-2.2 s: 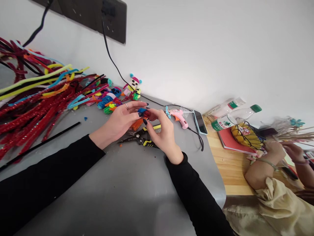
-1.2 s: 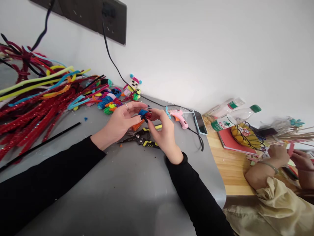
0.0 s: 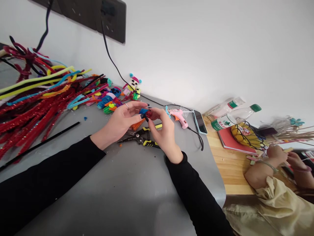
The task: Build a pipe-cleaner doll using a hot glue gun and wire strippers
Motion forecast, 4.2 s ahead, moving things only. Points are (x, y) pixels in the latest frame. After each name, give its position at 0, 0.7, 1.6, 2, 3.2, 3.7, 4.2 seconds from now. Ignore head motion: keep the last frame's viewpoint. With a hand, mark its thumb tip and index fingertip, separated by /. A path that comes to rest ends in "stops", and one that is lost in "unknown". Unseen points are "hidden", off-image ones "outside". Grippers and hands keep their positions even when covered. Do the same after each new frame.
blue and red pipe-cleaner piece: (145, 113) (145, 113) (145, 114) (146, 116) (144, 116) (142, 119) (143, 119)
left hand: (147, 117)/(145, 107) (144, 110)/(147, 108) (147, 113)/(145, 112) (147, 120)/(150, 112) (145, 119)/(142, 114) (145, 125)/(141, 115) (145, 125)/(144, 115)
right hand: (150, 118)/(148, 112) (151, 119)/(149, 112) (149, 120)/(147, 116) (148, 120)/(150, 114) (146, 121)/(149, 115) (145, 124)/(148, 118) (145, 124)/(148, 118)

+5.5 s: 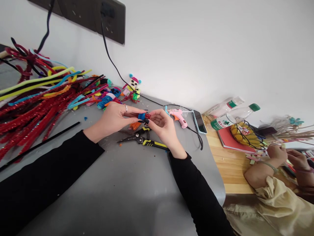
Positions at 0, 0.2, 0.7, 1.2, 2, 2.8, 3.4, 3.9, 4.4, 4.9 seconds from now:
blue and red pipe-cleaner piece: (144, 117) (143, 117) (145, 114) (145, 115) (143, 117) (144, 116) (143, 115) (143, 115) (146, 114) (141, 107)
left hand: (143, 118)/(145, 115) (143, 118)/(145, 115) (143, 116)/(146, 110) (143, 118)/(147, 113) (143, 119)/(145, 116) (146, 119)/(149, 113) (143, 116)/(146, 114) (142, 116)/(144, 115) (144, 116)/(147, 112) (141, 110)/(139, 105)
right hand: (145, 121)/(149, 116) (145, 121)/(149, 116) (147, 118)/(151, 115) (146, 119)/(150, 116) (145, 120)/(149, 117) (147, 119)/(151, 116) (147, 117)/(148, 116) (146, 118)/(147, 118) (151, 114)/(149, 118) (152, 111)/(150, 118)

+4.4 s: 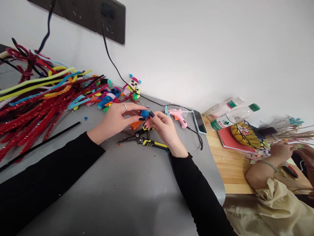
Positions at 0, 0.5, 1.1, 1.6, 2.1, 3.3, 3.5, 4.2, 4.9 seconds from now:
blue and red pipe-cleaner piece: (146, 114) (141, 107) (137, 108) (132, 106) (129, 101) (134, 103) (136, 103) (136, 104) (129, 101)
orange pipe-cleaner bundle: (136, 125) (136, 125) (136, 125) (136, 125) (137, 116) (147, 109) (146, 109) (141, 113) (146, 114)
left hand: (144, 115)/(147, 112) (141, 110)/(139, 105) (141, 103)/(135, 105) (136, 97)/(128, 103) (131, 93)/(126, 97) (138, 108)/(130, 102) (136, 104)/(135, 101) (138, 104)/(134, 98) (129, 99)/(130, 94)
right hand: (152, 114)/(149, 118) (152, 111)/(150, 117) (154, 111)/(151, 117) (152, 116)/(146, 115) (145, 118)/(137, 117) (150, 111)/(150, 107) (149, 111)/(150, 107) (141, 117)/(142, 111) (147, 117)/(146, 111)

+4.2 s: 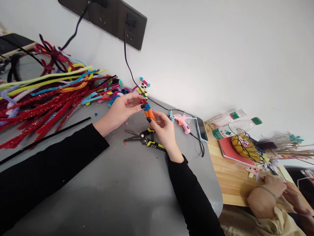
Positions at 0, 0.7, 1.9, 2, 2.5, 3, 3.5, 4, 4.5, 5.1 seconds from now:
blue and red pipe-cleaner piece: (146, 106) (140, 103) hidden hidden hidden hidden hidden hidden hidden hidden
orange pipe-cleaner bundle: (150, 115) (153, 117) (147, 121) (147, 121) (148, 118) (147, 113) (143, 113) (146, 115) stops
pink hot glue gun: (181, 121) (181, 121) (180, 119) (180, 119) (180, 119) (181, 110) (176, 106) (172, 107) stops
left hand: (148, 106)/(144, 101) (140, 101)/(141, 96) (141, 111)/(141, 113) (145, 115)/(145, 113) (145, 118)/(148, 114) (145, 114)/(146, 105) (147, 118)/(148, 113) (147, 120)/(149, 115) stops
right hand: (149, 119)/(149, 113) (154, 120)/(153, 114) (180, 120)/(183, 117) (177, 123)/(183, 121) (180, 124)/(184, 123) (181, 117)/(187, 116) (176, 115)/(182, 108) (176, 116)/(180, 106) stops

